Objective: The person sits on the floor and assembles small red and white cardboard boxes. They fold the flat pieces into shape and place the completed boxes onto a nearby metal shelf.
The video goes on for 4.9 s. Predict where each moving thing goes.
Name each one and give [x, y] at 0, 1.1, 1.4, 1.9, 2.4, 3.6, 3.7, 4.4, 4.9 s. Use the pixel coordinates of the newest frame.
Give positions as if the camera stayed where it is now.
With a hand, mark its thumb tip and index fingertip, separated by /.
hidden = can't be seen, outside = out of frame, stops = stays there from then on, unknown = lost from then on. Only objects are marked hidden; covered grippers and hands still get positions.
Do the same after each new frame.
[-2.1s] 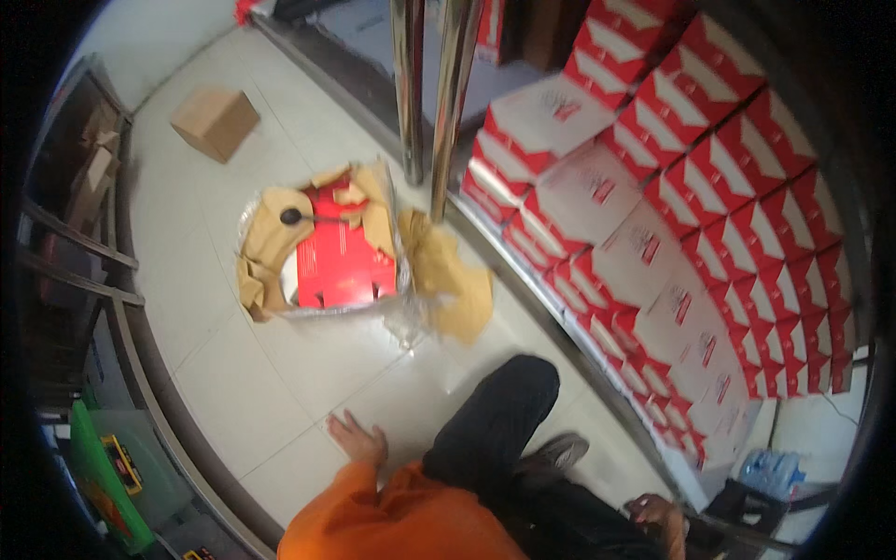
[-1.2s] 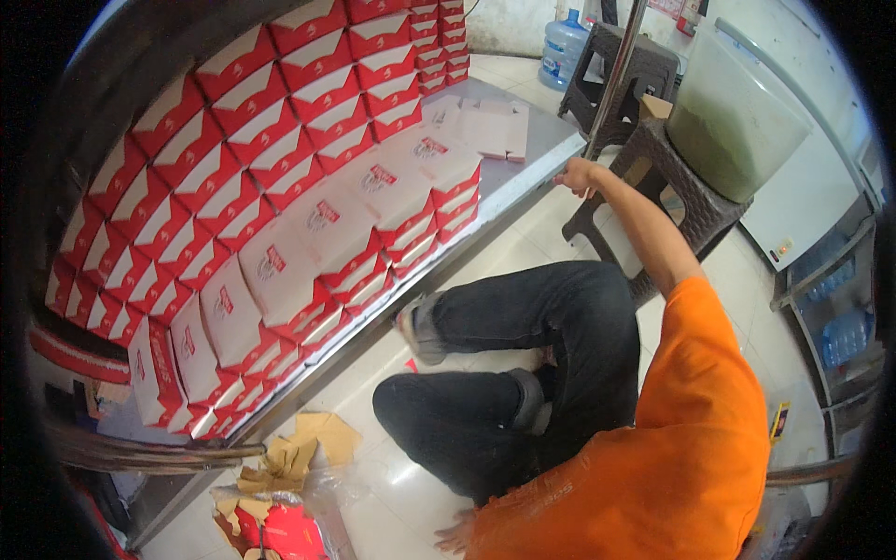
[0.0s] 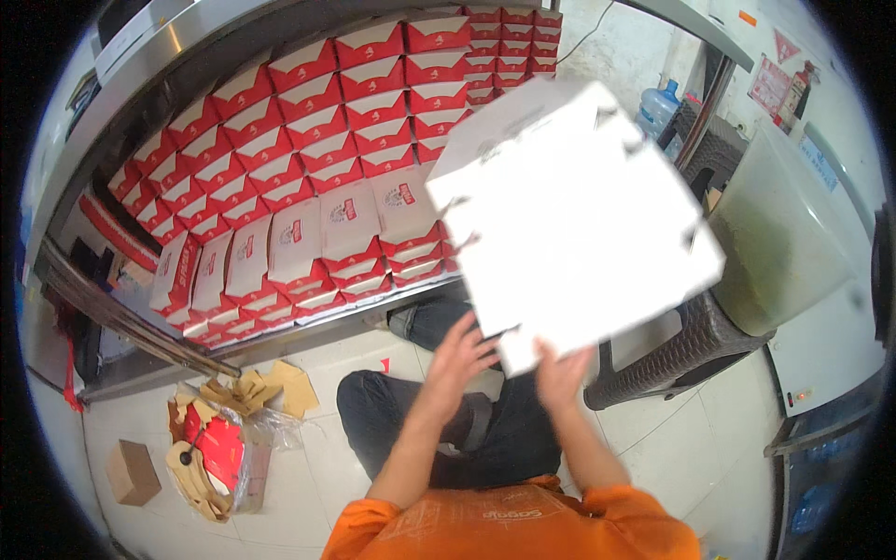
stack of flat white box blanks: [574, 224] [413, 408] [384, 373] stops
red and white cardboard box: hidden [426, 414] [404, 394] [407, 377] [416, 419] stops
left hand: [471, 345]/[476, 316] [471, 426]/[466, 426] [434, 410]/[440, 405] [452, 436]/[443, 407] [405, 445]/[395, 455] [428, 448]/[430, 445] [432, 452]/[433, 451] [382, 397]/[384, 386] [408, 398]/[424, 396]
right hand: [535, 342]/[570, 319] [481, 455]/[492, 415] [486, 444]/[505, 404] [453, 418]/[462, 401] [436, 443]/[424, 409] [458, 461]/[453, 451] [450, 435]/[444, 424] [430, 437]/[428, 399] [447, 424]/[440, 411]

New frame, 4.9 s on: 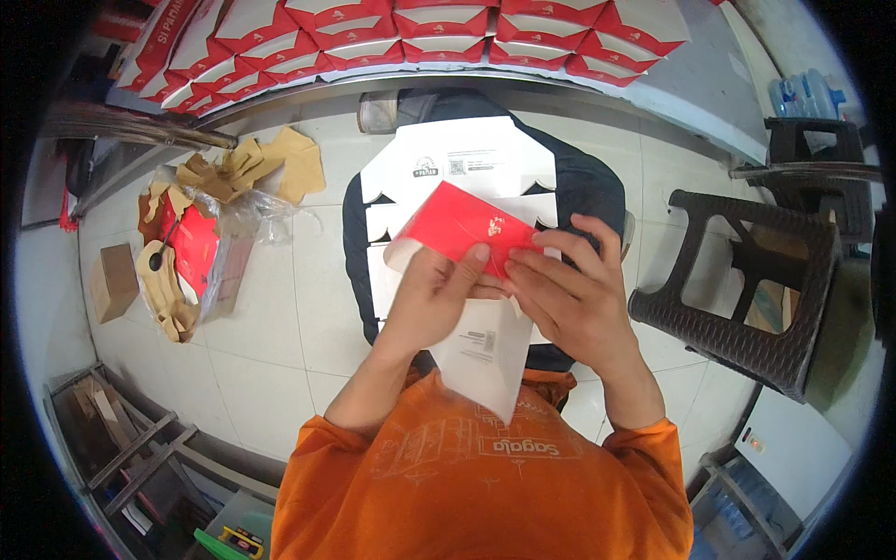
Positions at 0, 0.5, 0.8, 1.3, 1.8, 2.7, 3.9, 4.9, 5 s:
red and white cardboard box: [473, 273] [461, 247] [459, 253] [458, 327] [468, 329] [360, 287] [405, 277] [376, 264] [378, 239]
left hand: [475, 240]/[496, 240] [478, 233]/[496, 232] [504, 274]/[506, 232] [362, 361]/[360, 255] [387, 251]/[399, 260] [359, 330]/[326, 207] [412, 298]/[407, 178] [306, 296]/[324, 194] [288, 285]/[307, 195]
right hand: [515, 298]/[516, 278] [515, 292]/[499, 260] [500, 318]/[487, 223] [569, 241]/[557, 232] [493, 383]/[540, 312] [369, 313]/[381, 227] [481, 241]/[436, 211] [434, 249]/[433, 192] [451, 260]/[441, 205]

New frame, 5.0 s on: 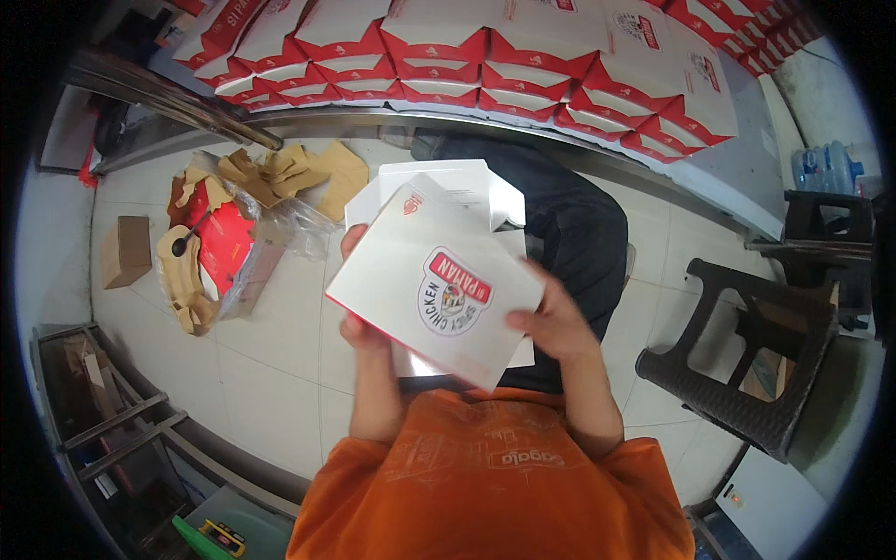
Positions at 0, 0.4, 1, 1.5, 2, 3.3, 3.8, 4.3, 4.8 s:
stack of flat white box blanks: [455, 185] [455, 185] [455, 185] [455, 185] [443, 273] [457, 282] stops
red and white cardboard box: [437, 284] [488, 281] [331, 58] [265, 15] stops
red and white cardboard box: hidden hidden hidden hidden [441, 275] [421, 240] [406, 248] [420, 239] [499, 239]
left hand: [351, 319]/[370, 229] [444, 273]/[436, 249] [195, 89]/[207, 85] [195, 58]/[192, 59] [515, 303]/[494, 268] [459, 288]/[462, 259] [508, 284]/[490, 259] [502, 276]/[482, 251] [525, 361]/[529, 316]
right hand: [504, 314]/[498, 260] [533, 266]/[537, 243] [377, 83]/[418, 25] [324, 14]/outside [603, 281]/[598, 281] [497, 341]/[496, 331] [529, 308]/[536, 287] [526, 316]/[531, 297] [540, 304]/[557, 288]

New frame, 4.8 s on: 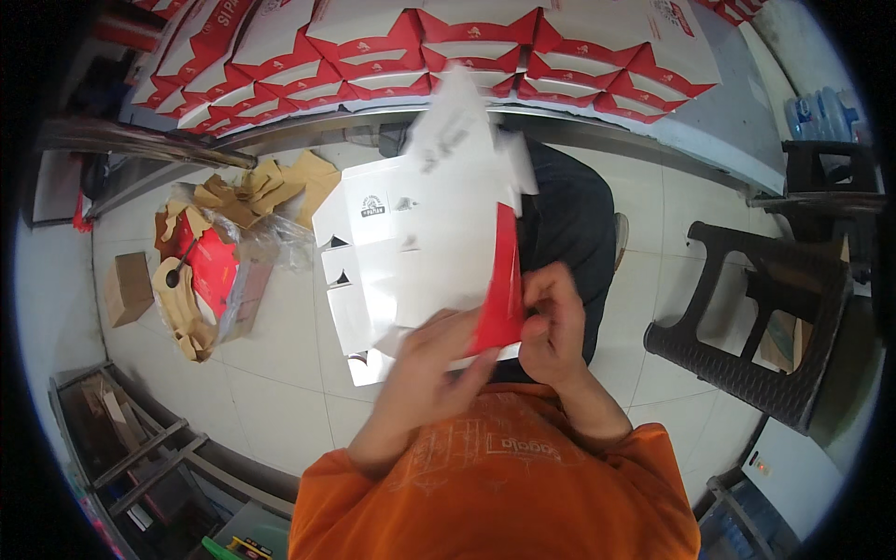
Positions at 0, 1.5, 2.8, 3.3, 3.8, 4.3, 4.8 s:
red and white cardboard box: [459, 231] [424, 301] [430, 304] [474, 306] [433, 309] [456, 291] [438, 292]
left hand: [502, 359]/[500, 311] [437, 339]/[435, 334] [441, 341]/[445, 342] [453, 377]/[467, 341] [403, 284]/[408, 262] [468, 260]/[469, 253] [386, 358]/[411, 311]
right hand: [512, 295]/[532, 276] [464, 414]/[452, 326] [461, 338]/[464, 319] [455, 346]/[453, 321] [465, 365]/[468, 303] [517, 279]/[504, 240] [489, 314]/[488, 233]

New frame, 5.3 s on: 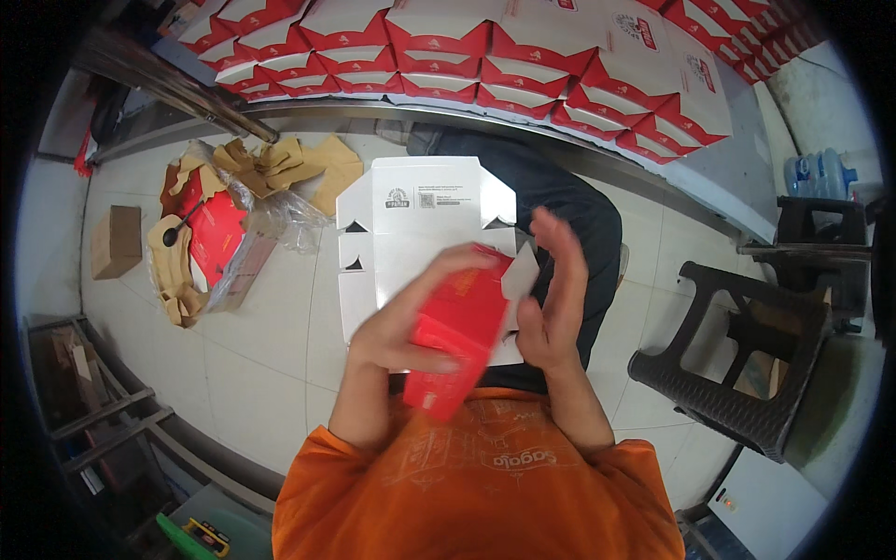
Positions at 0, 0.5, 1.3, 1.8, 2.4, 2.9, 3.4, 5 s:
red and white cardboard box: [462, 329] [467, 325] [481, 329] [484, 334] [482, 280] [498, 271] [414, 19] [324, 20]
left hand: [440, 370]/[465, 250] [472, 369]/[466, 250] [484, 381]/[479, 258] [489, 382]/[495, 263] [409, 311]/[399, 249] [460, 278]/[440, 231] [239, 183]/[266, 167] [536, 332]/[538, 285]
right hand: [509, 306]/[505, 260] [536, 345]/[505, 286] [530, 369]/[523, 301] [545, 382]/[515, 302] [545, 290]/[547, 250] [549, 276]/[555, 253] [496, 72]/[498, 59] [524, 318]/[549, 304]

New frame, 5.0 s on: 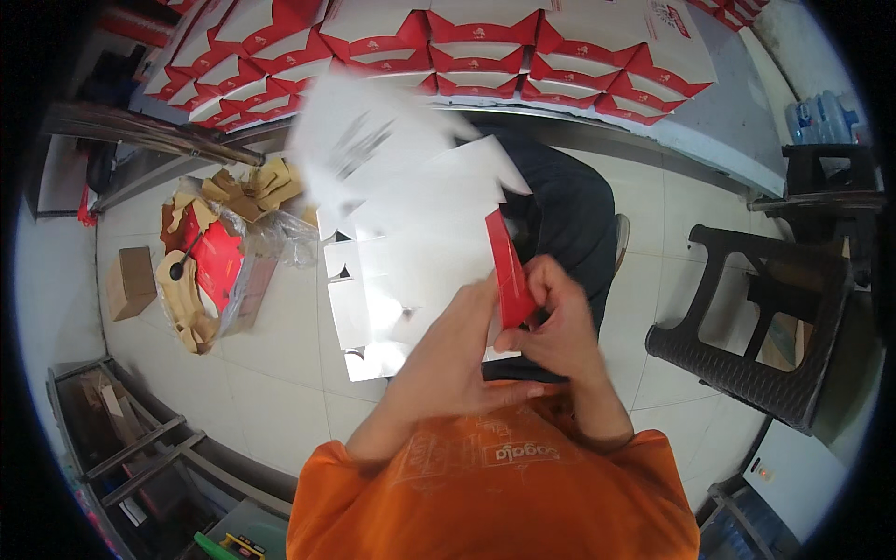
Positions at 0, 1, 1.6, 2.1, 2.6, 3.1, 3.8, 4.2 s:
red and white cardboard box: [420, 203] [441, 286] [460, 278] [433, 286] [442, 293] [464, 272] [467, 271] [469, 254]
left hand: [515, 324]/[509, 275] [496, 352]/[495, 314] [472, 348]/[478, 341] [401, 277]/[410, 251] [436, 286]/[443, 265] [461, 242]/[470, 226] [482, 249]/[489, 236] [503, 262]/[492, 236]
right hand: [502, 310]/[530, 291] [497, 364]/[495, 270] [491, 342]/[488, 317] [475, 345]/[472, 293] [482, 316]/[481, 292] [499, 287]/[501, 271] [503, 268]/[509, 251] [531, 297]/[515, 242]

